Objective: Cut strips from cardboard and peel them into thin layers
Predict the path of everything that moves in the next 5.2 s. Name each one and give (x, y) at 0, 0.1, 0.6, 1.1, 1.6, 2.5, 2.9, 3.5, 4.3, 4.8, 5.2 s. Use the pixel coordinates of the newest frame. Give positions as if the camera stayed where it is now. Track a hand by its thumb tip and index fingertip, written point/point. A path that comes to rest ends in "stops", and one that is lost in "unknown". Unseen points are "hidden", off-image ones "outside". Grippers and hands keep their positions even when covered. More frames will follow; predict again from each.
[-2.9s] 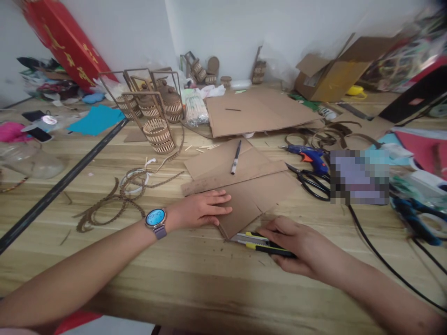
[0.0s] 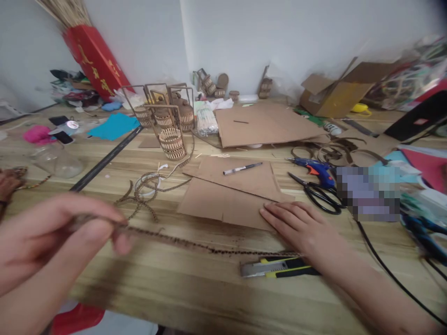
narrow cardboard strip: hidden (223, 244) (256, 228) (284, 184) (267, 202) (231, 201) (233, 202) (250, 204) stops
right hand: (278, 229)/(259, 212) (277, 243)/(263, 222) (289, 253)/(262, 252) (296, 212)/(283, 214) (264, 208)/(251, 212) (257, 234)/(249, 234) (256, 236)/(254, 240) (261, 236)/(257, 243) (262, 239)/(262, 249) (266, 241)/(268, 251) (262, 237)/(261, 246)

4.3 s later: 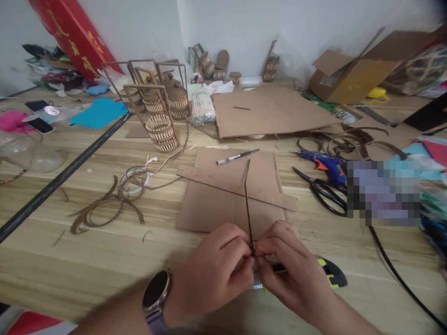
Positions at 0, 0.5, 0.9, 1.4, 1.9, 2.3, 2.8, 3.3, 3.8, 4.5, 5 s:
narrow cardboard strip: (248, 208) (252, 210) (251, 209) (251, 209) (250, 210) (252, 208) (246, 208) (245, 205) (230, 203) (232, 201) (242, 198)
left hand: (248, 257)/(250, 266) (249, 263)/(248, 274) (253, 255)/(252, 267) (243, 257)/(241, 265) (248, 256)/(249, 263) (243, 248)/(245, 260) (242, 249)/(243, 261) (252, 243)/(251, 255) (249, 246)/(248, 259) (242, 243)/(240, 256) (238, 242)/(236, 256)
right hand: (262, 251)/(261, 264) (267, 254)/(269, 269) (263, 249)/(260, 262) (257, 252)/(251, 263) (265, 249)/(264, 260) (254, 251)/(250, 250) (260, 244)/(259, 251) (259, 246)/(254, 249) (257, 250)/(255, 257) (255, 251)/(251, 259) (256, 245)/(252, 251)

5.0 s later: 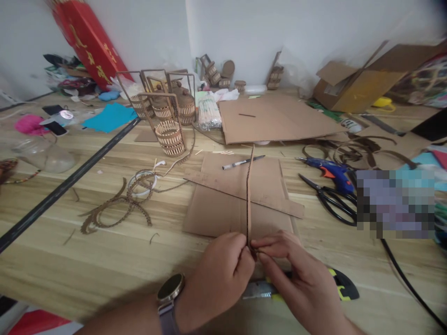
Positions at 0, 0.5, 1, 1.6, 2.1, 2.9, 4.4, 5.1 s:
narrow cardboard strip: (249, 203) (248, 203) (247, 207) (244, 205) (247, 207) (252, 206) (251, 211) (248, 213)
left hand: (245, 248)/(244, 262) (244, 246)/(247, 260) (239, 247)/(245, 260) (241, 244)/(245, 256) (239, 245)/(244, 257) (241, 244)/(246, 255) (241, 244)/(248, 253) (245, 240)/(249, 250)
right hand: (264, 251)/(260, 257) (264, 257)/(258, 262) (260, 254)/(255, 260) (263, 254)/(257, 258) (262, 254)/(255, 257) (265, 255)/(256, 257) (265, 255)/(255, 256) (267, 256)/(254, 247)

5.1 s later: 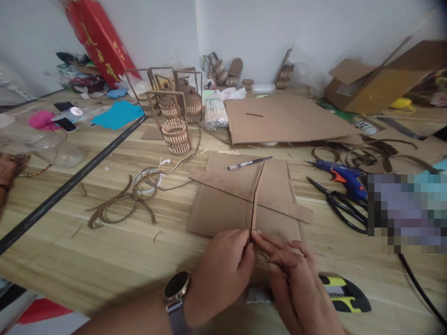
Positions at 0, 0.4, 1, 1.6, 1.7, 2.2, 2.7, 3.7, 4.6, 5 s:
narrow cardboard strip: (254, 216) (260, 218) (261, 222) (260, 219) (259, 220) (262, 225) (263, 229) (256, 226) stops
left hand: (250, 243)/(254, 254) (244, 245)/(249, 255) (247, 244)/(251, 257) (253, 242)/(262, 252) (252, 244)/(262, 250) (249, 246)/(258, 242) (248, 248)/(258, 241) (248, 245)/(257, 232) (249, 244)/(254, 225) (249, 242)/(256, 224)
right hand: (273, 261)/(260, 252) (272, 266)/(263, 268) (276, 267)/(266, 263) (266, 265)/(264, 252) (268, 260)/(262, 256) (268, 264)/(259, 264) (268, 266)/(261, 266) (264, 263)/(256, 267) (266, 268)/(259, 272) (270, 270)/(266, 277)

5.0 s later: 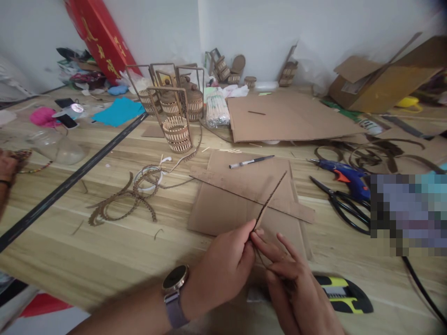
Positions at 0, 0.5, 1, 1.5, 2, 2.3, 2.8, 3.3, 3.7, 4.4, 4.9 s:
narrow cardboard strip: (256, 224) (258, 228) (257, 228) (253, 229) (254, 229) (255, 230) (252, 232) stops
left hand: (251, 241)/(258, 223) (254, 242)/(261, 223) (252, 243)/(259, 224) (249, 240)/(257, 224) (252, 239)/(258, 222) (254, 241)/(260, 223) (248, 244)/(255, 221) (249, 244)/(250, 213) stops
right hand: (272, 269)/(267, 277) (267, 263)/(259, 260) (268, 260)/(260, 259) (266, 265)/(255, 263) (270, 259)/(265, 262) (263, 259)/(257, 257) (264, 260)/(256, 260) (268, 259)/(257, 257) (270, 258)/(261, 258) (271, 258)/(265, 262) (268, 263)/(259, 267)

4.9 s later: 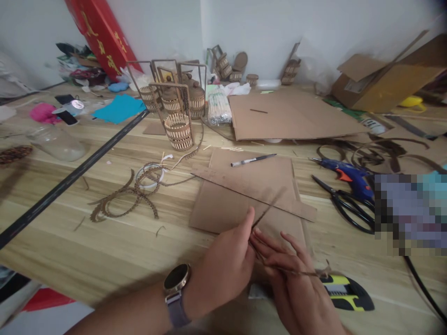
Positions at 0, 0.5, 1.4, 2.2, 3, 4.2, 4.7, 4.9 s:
left hand: (248, 245)/(254, 210) (252, 240)/(256, 211) (253, 241)/(260, 221) (253, 239)/(264, 229) (254, 239)/(264, 231) (254, 240)/(261, 240) (249, 242)/(254, 241) (250, 242)/(257, 241)
right hand: (271, 261)/(261, 264) (261, 261)/(258, 250) (276, 256)/(269, 259) (275, 259)/(268, 263) (277, 253)/(269, 250) (277, 256)/(266, 251) stops

